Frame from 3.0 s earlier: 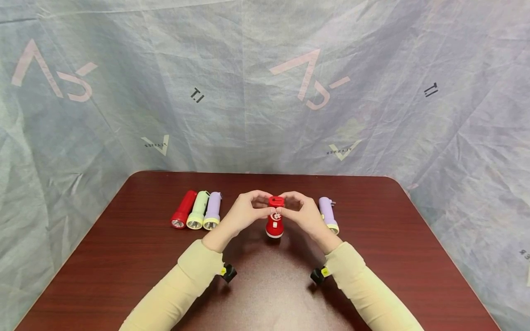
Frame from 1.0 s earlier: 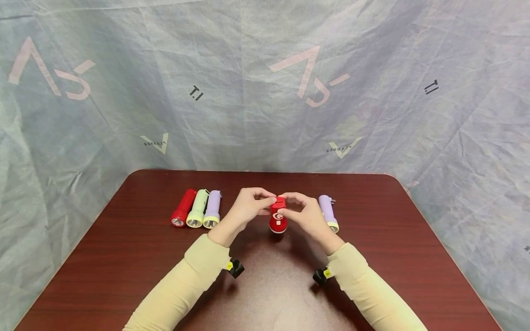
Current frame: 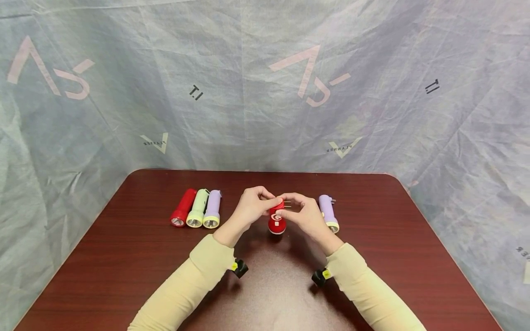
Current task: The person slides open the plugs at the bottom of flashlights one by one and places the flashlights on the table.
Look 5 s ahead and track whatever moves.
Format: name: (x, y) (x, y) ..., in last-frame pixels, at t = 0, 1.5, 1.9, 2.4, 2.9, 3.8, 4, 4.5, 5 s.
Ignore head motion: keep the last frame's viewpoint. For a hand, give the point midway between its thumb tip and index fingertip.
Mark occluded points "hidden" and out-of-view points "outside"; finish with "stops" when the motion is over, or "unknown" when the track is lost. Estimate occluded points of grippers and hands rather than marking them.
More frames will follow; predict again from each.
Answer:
red flashlight with white rim and logo: (277, 217) (282, 214) (282, 215) (283, 213) (283, 210) stops
right hand: (278, 206) (284, 195) (285, 196) (289, 196) stops

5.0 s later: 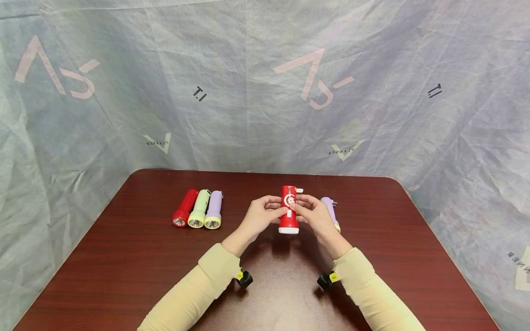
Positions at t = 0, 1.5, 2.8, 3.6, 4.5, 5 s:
red flashlight with white rim and logo: (288, 210) (288, 207) (302, 209) (304, 210) (307, 214) (307, 215)
left hand: (286, 206) (285, 202) (300, 211) (303, 212) (307, 216) (307, 217)
right hand: (293, 201) (294, 206) (307, 209) (309, 212) stops

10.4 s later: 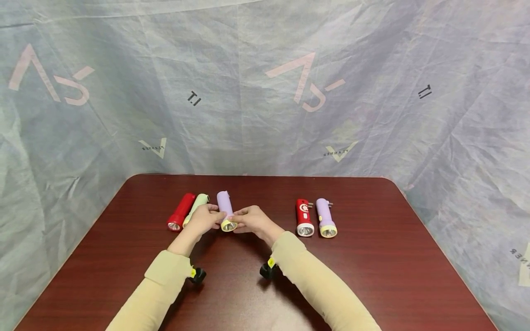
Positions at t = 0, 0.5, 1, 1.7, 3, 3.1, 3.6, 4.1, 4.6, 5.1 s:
purple flashlight with yellow rim: (226, 211) (227, 208) (230, 210) (237, 211) (244, 213) (245, 213) (246, 216) (246, 217) (248, 218) (250, 219)
left hand: (222, 211) (223, 205) (225, 205) (233, 206) (240, 209) (241, 208) (244, 205) (244, 206) (246, 207) (249, 208)
right hand: (230, 218) (232, 216) (235, 219) (242, 215) (248, 210) (249, 210) (250, 211) (250, 213) (253, 210) (254, 207)

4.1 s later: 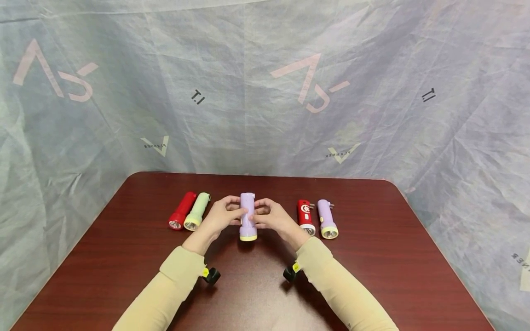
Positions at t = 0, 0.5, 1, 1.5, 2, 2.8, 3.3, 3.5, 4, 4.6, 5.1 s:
purple flashlight with yellow rim: (248, 217) (250, 217) (252, 218) (254, 218) (258, 219) (262, 220) (263, 219) (264, 220) (265, 222) stops
left hand: (246, 206) (248, 206) (251, 208) (253, 208) (255, 209) (262, 209) (264, 209) (264, 210) (266, 212) (268, 212) (268, 207)
right hand: (252, 213) (255, 210) (256, 207) (257, 206) (260, 209) (265, 212) (267, 210) stops

